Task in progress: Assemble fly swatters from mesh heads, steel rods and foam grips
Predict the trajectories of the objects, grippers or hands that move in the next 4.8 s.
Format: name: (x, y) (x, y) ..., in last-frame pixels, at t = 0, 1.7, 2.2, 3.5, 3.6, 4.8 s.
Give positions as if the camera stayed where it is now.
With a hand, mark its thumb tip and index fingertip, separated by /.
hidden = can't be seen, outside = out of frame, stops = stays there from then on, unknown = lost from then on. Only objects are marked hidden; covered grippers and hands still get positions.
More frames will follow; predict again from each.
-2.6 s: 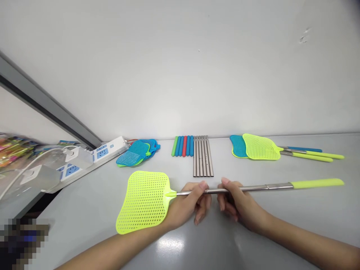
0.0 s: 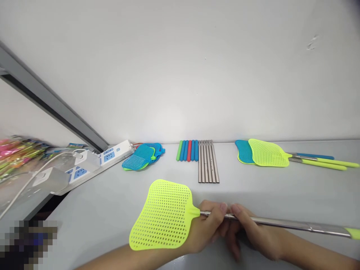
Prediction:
neon yellow fly swatter with telescopic steel rod: (233, 217) (231, 193) (231, 186) (231, 190) stops
left hand: (225, 202)/(216, 239) (192, 177)/(193, 179) (183, 175)/(195, 176) (186, 174)/(192, 166) stops
right hand: (229, 203)/(232, 252) (239, 181)/(247, 210) (240, 179)/(245, 204) (240, 184)/(251, 211) (241, 184)/(251, 211) (238, 185)/(246, 210)

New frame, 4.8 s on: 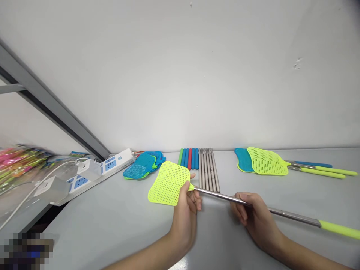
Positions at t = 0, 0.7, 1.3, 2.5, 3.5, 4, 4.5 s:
neon yellow fly swatter with telescopic steel rod: (232, 199) (227, 207) (227, 206) (228, 217) (229, 221) (232, 222) (232, 220)
left hand: (188, 180)/(191, 173) (186, 180)/(194, 195) (198, 190)/(197, 215) (211, 198)/(209, 232) (203, 198)/(230, 206) (208, 200)/(220, 191) (208, 195)/(226, 191)
right hand: (239, 195)/(248, 221) (230, 199)/(239, 228) (233, 195)/(246, 231) (232, 200)/(242, 246) (227, 206)/(241, 249) (228, 206)/(241, 249) (227, 204)/(234, 246)

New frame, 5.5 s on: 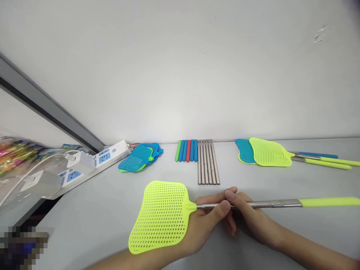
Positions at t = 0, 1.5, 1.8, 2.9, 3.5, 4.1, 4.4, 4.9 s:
neon yellow fly swatter with telescopic steel rod: (233, 205) (197, 205) (195, 227) (196, 217) (192, 195) (192, 201) (192, 208) (195, 227)
left hand: (228, 201)/(237, 190) (213, 192)/(225, 199) (221, 208)/(228, 257) (218, 198)/(225, 249) (209, 189)/(207, 207) (189, 183)/(198, 207) (200, 191)/(213, 223) (213, 203)/(236, 239)
right hand: (225, 190)/(233, 235) (239, 180)/(248, 217) (238, 199)/(243, 245) (227, 199)/(246, 244) (241, 183)/(255, 211) (246, 184)/(259, 209) (244, 184)/(255, 219) (240, 198)/(243, 242)

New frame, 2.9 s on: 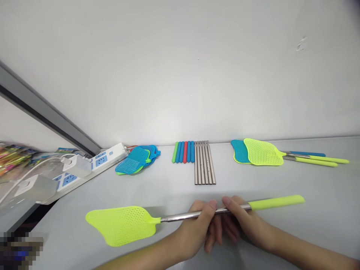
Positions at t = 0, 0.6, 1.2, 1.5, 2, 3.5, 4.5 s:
neon yellow fly swatter with telescopic steel rod: (192, 215) (188, 194) (188, 200) (188, 207) (191, 225) (192, 188) (192, 228)
left hand: (213, 196)/(220, 246) (204, 188)/(203, 206) (185, 182)/(193, 206) (196, 190)/(209, 221) (208, 201)/(230, 235) (182, 180)/(199, 180) (217, 206)/(224, 234)
right hand: (222, 197)/(239, 240) (235, 182)/(248, 208) (239, 182)/(252, 205) (238, 182)/(248, 215) (234, 196)/(237, 238) (241, 175)/(251, 202) (240, 181)/(250, 215)

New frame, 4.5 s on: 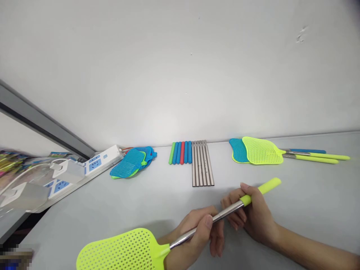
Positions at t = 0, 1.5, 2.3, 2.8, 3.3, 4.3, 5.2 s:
neon yellow fly swatter with telescopic steel rod: (188, 235) (199, 206) (202, 233) (201, 222) (215, 183) (215, 193) (219, 198)
left hand: (214, 212)/(223, 240) (192, 193)/(193, 223) (213, 218)/(233, 253) (217, 213)/(220, 241) (183, 187)/(195, 191) (199, 197)/(202, 224) unknown
right hand: (238, 182)/(250, 219) (238, 178)/(254, 202) (233, 198)/(231, 242) (224, 191)/(231, 224) (240, 176)/(245, 198) (234, 183)/(239, 219) (230, 183)/(229, 221)

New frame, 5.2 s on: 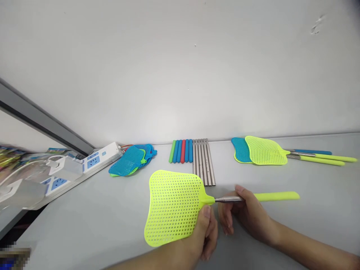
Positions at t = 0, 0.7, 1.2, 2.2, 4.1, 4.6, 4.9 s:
neon yellow fly swatter with telescopic steel rod: (220, 200) (206, 187) (207, 188) (208, 186) (276, 142) (278, 147) (279, 152)
right hand: (233, 185)/(231, 224) (242, 178)/(239, 196) (240, 175)/(241, 198) (234, 176)/(235, 201) unknown

